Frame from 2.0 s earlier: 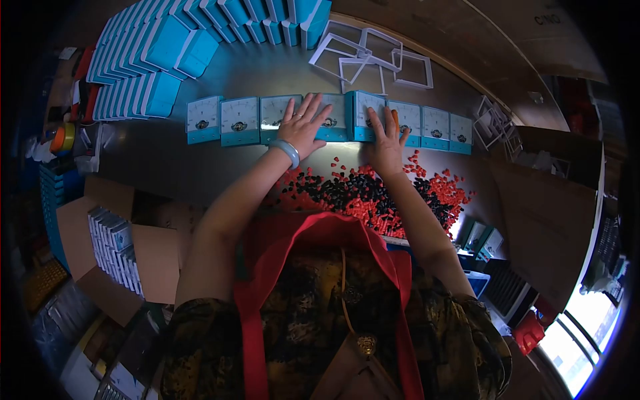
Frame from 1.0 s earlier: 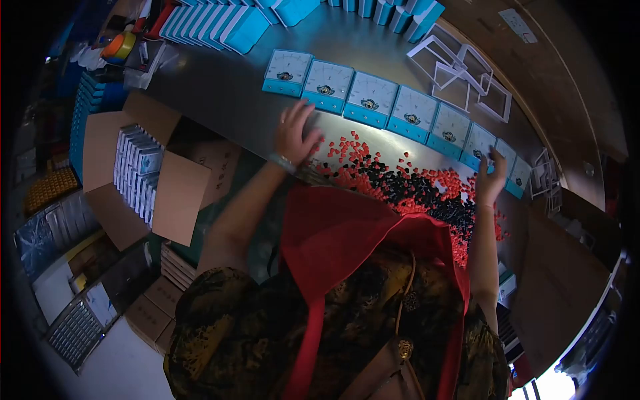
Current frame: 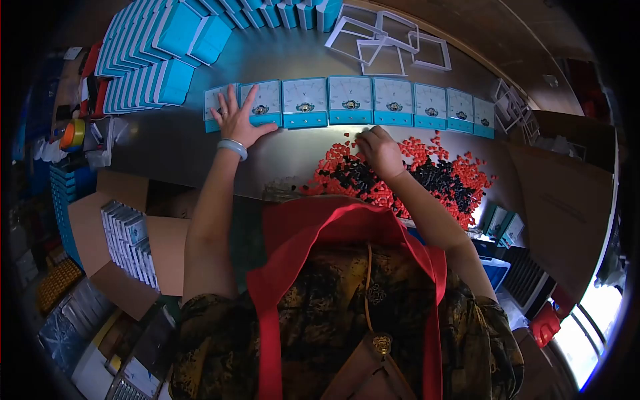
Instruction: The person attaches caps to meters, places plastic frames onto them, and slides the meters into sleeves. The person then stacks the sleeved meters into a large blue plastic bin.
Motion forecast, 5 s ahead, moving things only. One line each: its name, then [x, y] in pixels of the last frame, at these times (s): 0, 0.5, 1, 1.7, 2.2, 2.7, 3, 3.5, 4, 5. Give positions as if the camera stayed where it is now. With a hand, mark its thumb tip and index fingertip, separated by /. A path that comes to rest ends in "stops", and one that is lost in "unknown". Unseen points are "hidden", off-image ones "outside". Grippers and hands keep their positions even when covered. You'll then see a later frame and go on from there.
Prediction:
left hand: [274, 124]/[258, 84] [293, 131]/[268, 92] [335, 137]/[333, 136] [230, 133]/[226, 129] [227, 130]/[223, 128] [227, 131]/[224, 128] [240, 127]/[237, 122] [322, 150]/[323, 147] [238, 131]/[234, 128] [235, 130]/[230, 120]
right hand: [361, 142]/[361, 138] [382, 134]/[381, 130] [402, 121]/[402, 118] [397, 115]/[406, 118] [399, 120]/[406, 123] [409, 127]/[409, 123] [415, 122]/[416, 119] [408, 119]/[417, 126] [409, 121]/[418, 121] [419, 134]/[419, 131]

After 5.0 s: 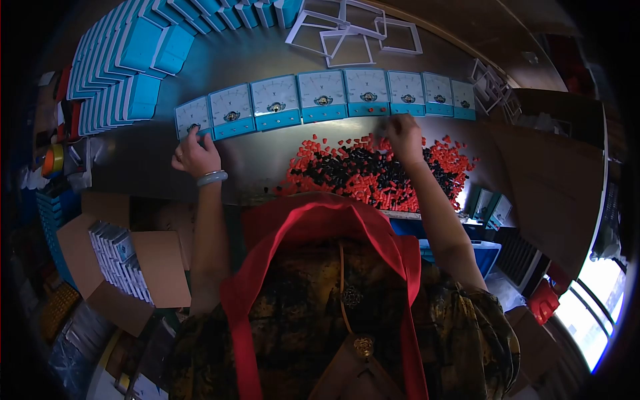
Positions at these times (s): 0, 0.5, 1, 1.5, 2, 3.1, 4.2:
left hand: [204, 139]/[197, 129] [255, 127]/[254, 125] [312, 140]/[311, 140] [243, 141]/[240, 139] [236, 129]/[232, 130] [269, 261]/[303, 182] [431, 381]/[451, 355]
right hand: [391, 123]/[392, 119] [411, 112]/[411, 109] [408, 109]/[412, 110] [404, 106]/[410, 107] [411, 111]/[413, 111] [407, 113]/[414, 116] [424, 112]/[426, 109]

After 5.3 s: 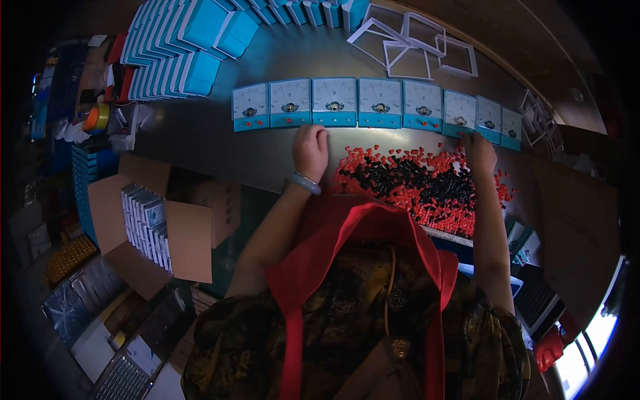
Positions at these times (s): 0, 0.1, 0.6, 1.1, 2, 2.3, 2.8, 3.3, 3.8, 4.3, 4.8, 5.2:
left hand: [324, 131]/[322, 130] [306, 125]/[303, 122] [306, 117]/[296, 123] [307, 122]/[310, 116] [330, 125]/[329, 123] [336, 120]/[334, 119] [339, 121]/[338, 118] [340, 121]/[339, 111] [339, 120]/[339, 111] [377, 145]/[378, 143] [353, 121]/[347, 122] [353, 121]/[352, 119]
right hand: [465, 134]/[473, 139] [467, 133]/[475, 137] [471, 134]/[476, 139] [463, 141]/[465, 141] [489, 138]/[489, 135] [488, 134]/[492, 140] [491, 137]/[494, 137] [485, 136]/[490, 138] [474, 138]/[474, 134] [496, 139]/[498, 136] [495, 137]/[499, 143] [461, 150]/[463, 147]

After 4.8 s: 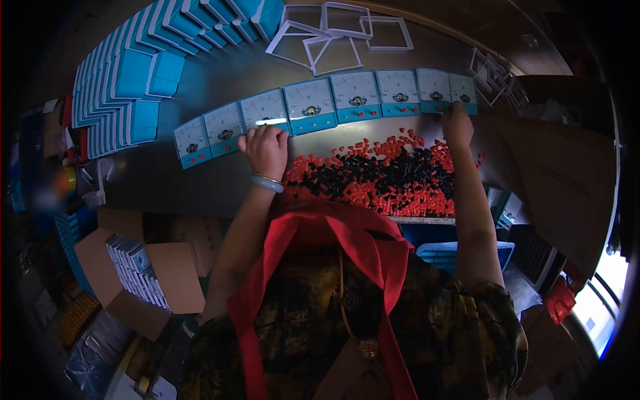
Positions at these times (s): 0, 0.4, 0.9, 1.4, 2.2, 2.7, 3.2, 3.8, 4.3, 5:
left hand: [285, 132]/[279, 135] [284, 133]/[284, 131] [314, 153]/[313, 152] [309, 136]/[308, 134] [318, 125]/[320, 122] [339, 143]/[340, 141] [331, 145]/[331, 143] [330, 124]/[328, 122] [334, 124]/[332, 121] [334, 123]/[340, 118]
right hand: [445, 107]/[452, 111] [410, 130]/[412, 126] [470, 114]/[470, 112] [467, 110]/[468, 107] [466, 115]/[470, 118] [454, 129]/[455, 128] [461, 122]/[462, 124] [466, 118]/[468, 117] [475, 109]/[476, 105] [469, 109]/[473, 112]

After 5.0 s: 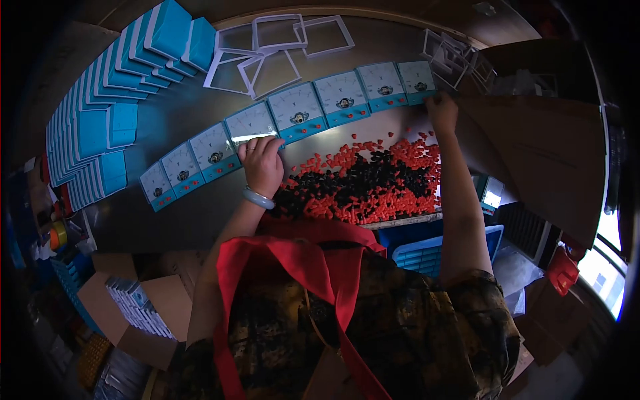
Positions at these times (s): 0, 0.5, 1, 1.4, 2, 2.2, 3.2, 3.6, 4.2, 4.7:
left hand: [277, 147]/[281, 141] [280, 150]/[281, 144] [276, 148]/[276, 144] [276, 148]/[276, 145] [285, 153]/[285, 149] [312, 174]/[313, 173] [255, 178]/[252, 175] [236, 185]/[234, 182] [223, 185]/[220, 183] [223, 184]/[220, 181]
right hand: [428, 97]/[433, 100] [426, 101]/[430, 100] [433, 96]/[433, 90] [433, 98]/[432, 92] [433, 93]/[436, 92] [436, 98]/[441, 96] [381, 136]/[381, 133] [369, 157]/[368, 154] [372, 149]/[372, 148] [366, 164]/[367, 161]

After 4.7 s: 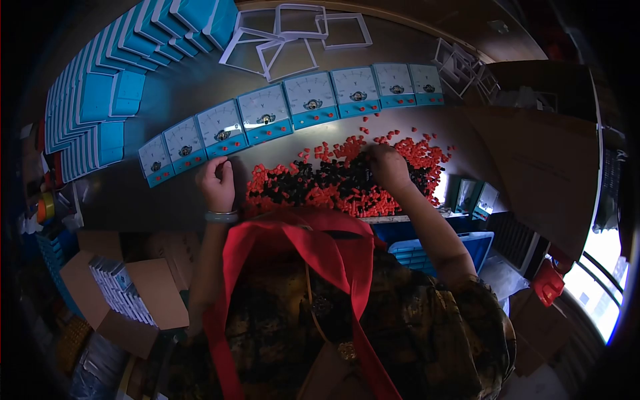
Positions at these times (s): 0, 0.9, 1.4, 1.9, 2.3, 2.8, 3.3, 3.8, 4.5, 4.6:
left hand: [227, 162]/[225, 159] [158, 186]/[154, 185] [151, 181]/[148, 180] [151, 180]/[147, 178] [152, 180]/[148, 178] [153, 180]/[148, 179] [152, 179]/[148, 176] [292, 160]/[293, 157] [195, 170]/[191, 168] [183, 172]/[179, 170]
right hand: [372, 158]/[373, 155] [425, 99]/[425, 97] [421, 98]/[427, 105] [430, 103]/[430, 102] [427, 102]/[428, 101] [426, 99]/[428, 97] [423, 99]/[423, 94] [421, 98]/[422, 96] [424, 98]/[426, 95] [423, 97]/[427, 95]

